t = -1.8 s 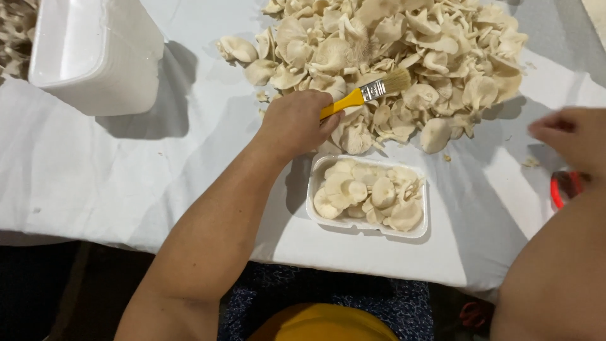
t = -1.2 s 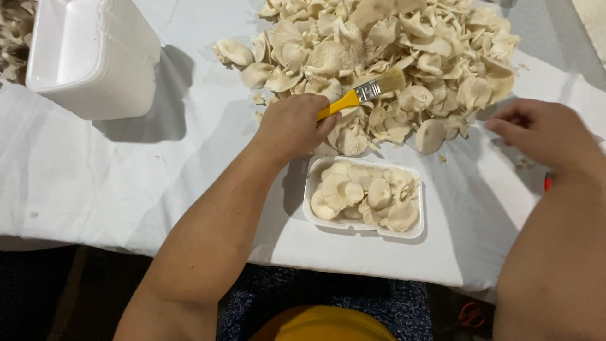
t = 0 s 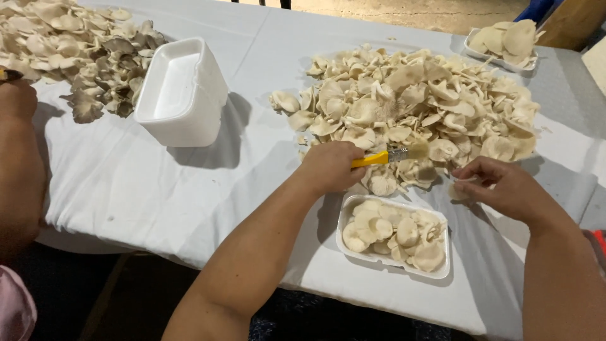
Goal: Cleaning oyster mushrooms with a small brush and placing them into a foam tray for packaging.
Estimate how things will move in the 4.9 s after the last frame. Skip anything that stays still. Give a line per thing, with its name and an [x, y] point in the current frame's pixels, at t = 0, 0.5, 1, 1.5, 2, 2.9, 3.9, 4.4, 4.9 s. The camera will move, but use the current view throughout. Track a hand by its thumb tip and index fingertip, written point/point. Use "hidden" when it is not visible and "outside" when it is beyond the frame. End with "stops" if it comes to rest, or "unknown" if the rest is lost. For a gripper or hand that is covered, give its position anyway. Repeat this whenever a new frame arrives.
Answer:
small brush with yellow handle: [389, 156] [402, 155] [407, 168] [401, 163] [402, 162] [413, 171] [394, 155] [409, 165] [393, 154]
cream oyster mushroom: [461, 189] [440, 165] [434, 163] [435, 157] [434, 157] [442, 156] [453, 147] [440, 148] [454, 141]
left hand: [363, 168]/[353, 171] [380, 170]/[367, 173] [385, 179]/[370, 178] [376, 176]/[363, 176] [378, 176]/[365, 173] [391, 183]/[379, 176] [375, 167]/[363, 168] [386, 176]/[372, 176] [374, 166]/[364, 163]
right hand: [459, 186]/[457, 182] [463, 164]/[450, 155] [451, 163]/[440, 154] [452, 171]/[445, 150] [450, 179]/[443, 149] [453, 163]/[455, 153] [507, 140]/[454, 142] [517, 145]/[437, 154] [531, 142]/[456, 136]

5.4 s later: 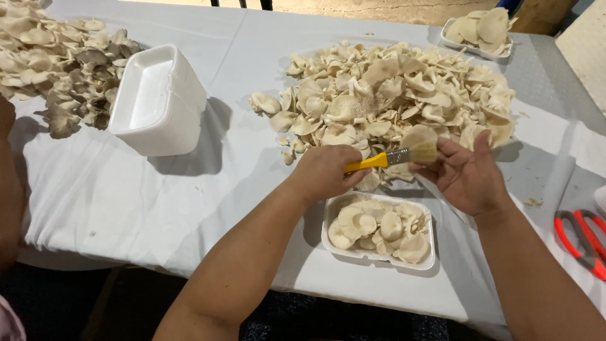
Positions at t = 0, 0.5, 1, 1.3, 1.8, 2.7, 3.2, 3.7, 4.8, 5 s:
small brush with yellow handle: [388, 158] [384, 153] [367, 138] [378, 148] [384, 155] [377, 151] [347, 118] [382, 155] [385, 162] [378, 154]
cream oyster mushroom: [419, 143] [420, 143] [430, 137] [428, 139] [415, 149] [419, 135] [431, 128] [423, 134] [407, 151] [412, 144]
left hand: [369, 170]/[356, 171] [361, 167]/[350, 169] [349, 154]/[335, 159] [359, 161]/[348, 165] [362, 167]/[350, 168] [360, 166]/[348, 162] [336, 141]/[325, 146] [361, 169]/[349, 168] [362, 174]/[350, 174] [354, 169]/[344, 168]
right hand: [488, 131]/[418, 140] [486, 130]/[418, 139] [496, 126]/[431, 130] [491, 127]/[429, 130] [474, 129]/[411, 143] [492, 128]/[425, 123] [506, 127]/[438, 122] [494, 133]/[427, 125] [468, 141]/[405, 145] [474, 137]/[410, 135]

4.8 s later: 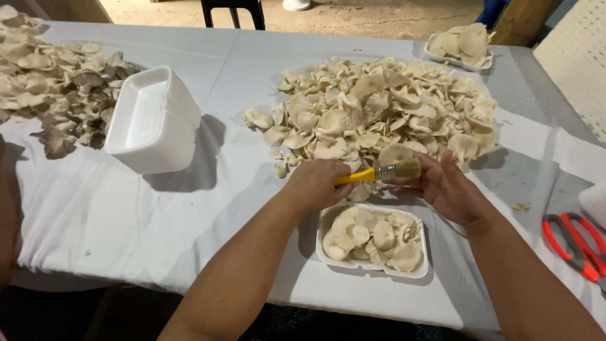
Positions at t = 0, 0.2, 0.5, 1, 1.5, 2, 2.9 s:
small brush with yellow handle: [376, 173] [369, 166] [360, 160] [372, 170] [356, 147] [367, 161] [356, 151]
cream oyster mushroom: [396, 162] [401, 155] [412, 147] [398, 162] [397, 165] [404, 158] [418, 145]
left hand: [353, 186]/[342, 186] [346, 181]/[336, 180] [344, 173]/[329, 177] [353, 181]/[337, 184] [339, 162]/[327, 169] [350, 174]/[341, 177] [341, 166]/[325, 173]
right hand: [453, 151]/[394, 156] [458, 147]/[399, 146] [459, 145]/[421, 135] [442, 152]/[390, 154] [445, 150]/[394, 161] [447, 144]/[398, 157] [416, 171]/[412, 151]

